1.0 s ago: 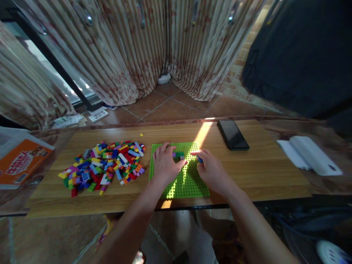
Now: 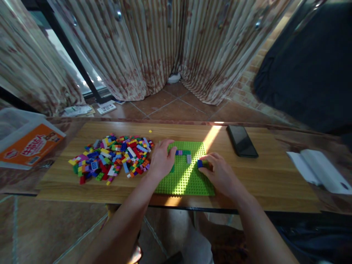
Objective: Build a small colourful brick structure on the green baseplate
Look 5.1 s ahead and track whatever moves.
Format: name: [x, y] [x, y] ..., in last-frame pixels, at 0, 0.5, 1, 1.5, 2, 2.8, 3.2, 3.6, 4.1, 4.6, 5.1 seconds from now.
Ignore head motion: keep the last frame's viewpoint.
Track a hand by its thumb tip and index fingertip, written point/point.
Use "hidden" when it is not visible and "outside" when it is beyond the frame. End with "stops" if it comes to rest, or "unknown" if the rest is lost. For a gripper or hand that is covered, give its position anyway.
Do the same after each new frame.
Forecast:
dark blue brick: [200, 164] [189, 167] [190, 168] [189, 169] [188, 170] [189, 168] stops
left hand: [174, 147]/[175, 143] [174, 152]/[175, 147] [188, 166]/[184, 151] [189, 165]/[184, 149] [191, 165]/[181, 148] [189, 160]/[183, 151] [180, 155]/[180, 151] [180, 159]/[180, 153] [188, 172]/[185, 164] [189, 173]/[187, 167] [190, 172]/[187, 168]
right hand: [201, 168]/[199, 162] [191, 172]/[187, 166] [191, 172]/[189, 163] [192, 172]/[191, 169] [191, 172]/[191, 169] [189, 171]/[193, 170] [189, 171]/[194, 170] [190, 169]/[194, 171] [193, 163]/[193, 166] stops

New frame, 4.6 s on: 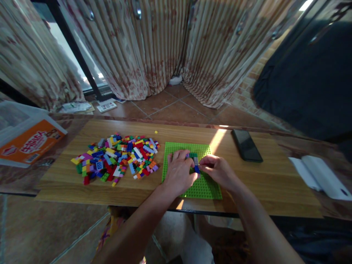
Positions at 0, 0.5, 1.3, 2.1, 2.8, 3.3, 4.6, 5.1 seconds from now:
left hand: [196, 175]/[194, 169] [197, 175]/[194, 170] [196, 175]/[193, 172] [195, 176]/[193, 172] [194, 176]/[194, 172] [194, 177]/[193, 170] [178, 157]/[183, 154] [144, 139]/[147, 136]
right hand: [199, 167]/[199, 168] [200, 167]/[198, 168] [199, 169]/[198, 168] [199, 174]/[199, 170] [200, 173]/[198, 171] [200, 170]/[198, 168] [201, 160]/[200, 165] [201, 156]/[201, 158]

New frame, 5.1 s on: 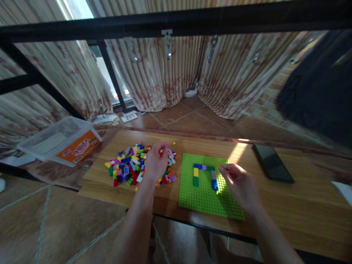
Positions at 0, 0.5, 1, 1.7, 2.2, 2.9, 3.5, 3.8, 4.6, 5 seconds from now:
grey brick: hidden hidden hidden [131, 152] [136, 153] [160, 155] [200, 178] [208, 180] [205, 185] [206, 186]
left hand: [166, 149]/[168, 146] [127, 156]/[132, 149] [123, 153]/[124, 149] [127, 153]/[131, 150] [134, 156]/[134, 152] [161, 156]/[165, 154] [200, 184]/[204, 177] [194, 178]/[198, 173] [201, 182]/[197, 175] [202, 183]/[196, 175]
right hand: [220, 170]/[220, 171] [206, 174]/[205, 167] [207, 173]/[206, 167] [208, 173]/[206, 167] [216, 172]/[212, 167] [218, 167]/[214, 166] [206, 181]/[201, 177] [213, 182]/[210, 180] [209, 187]/[207, 185] [208, 187]/[206, 186]

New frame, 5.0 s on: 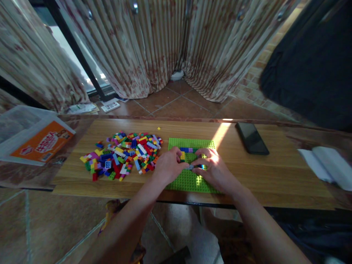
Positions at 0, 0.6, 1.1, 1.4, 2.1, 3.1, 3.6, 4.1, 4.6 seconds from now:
right hand: [193, 168]/[191, 167] [193, 168]/[191, 167] [193, 169]/[191, 166] [193, 166]/[192, 161] [194, 158]/[193, 158] [172, 163]/[170, 152] [175, 160]/[171, 153] [178, 156]/[174, 152] [165, 163]/[164, 158]

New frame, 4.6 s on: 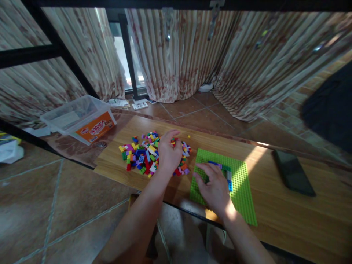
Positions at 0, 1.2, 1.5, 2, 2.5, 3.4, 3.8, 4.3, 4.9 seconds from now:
left hand: [177, 140]/[181, 133] [199, 147]/[204, 147] [201, 148]/[206, 148] [202, 150]/[207, 151] [204, 153]/[208, 153] [227, 188]/[223, 186] stops
right hand: [196, 172]/[195, 166] [229, 186]/[222, 180] [229, 186]/[220, 179] [228, 187]/[223, 188] [228, 187]/[224, 188] [230, 187]/[231, 191] [229, 187]/[230, 190] [229, 186]/[229, 189] [228, 183]/[229, 187]

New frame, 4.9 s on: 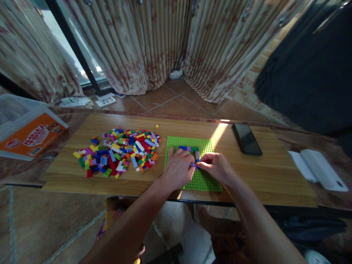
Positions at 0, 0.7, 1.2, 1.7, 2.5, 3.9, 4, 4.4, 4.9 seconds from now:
left hand: [194, 168]/[193, 167] [194, 169]/[195, 165] [178, 151]/[182, 148] [180, 151]/[182, 148] [180, 152]/[183, 148] [181, 155]/[183, 148] [181, 155]/[183, 148] [181, 155]/[183, 148] [184, 158]/[184, 148]
right hand: [197, 163]/[199, 167] [199, 161]/[201, 167] [204, 152]/[203, 157] [200, 160]/[198, 156] [198, 159]/[198, 156] [198, 154]/[198, 152] stops

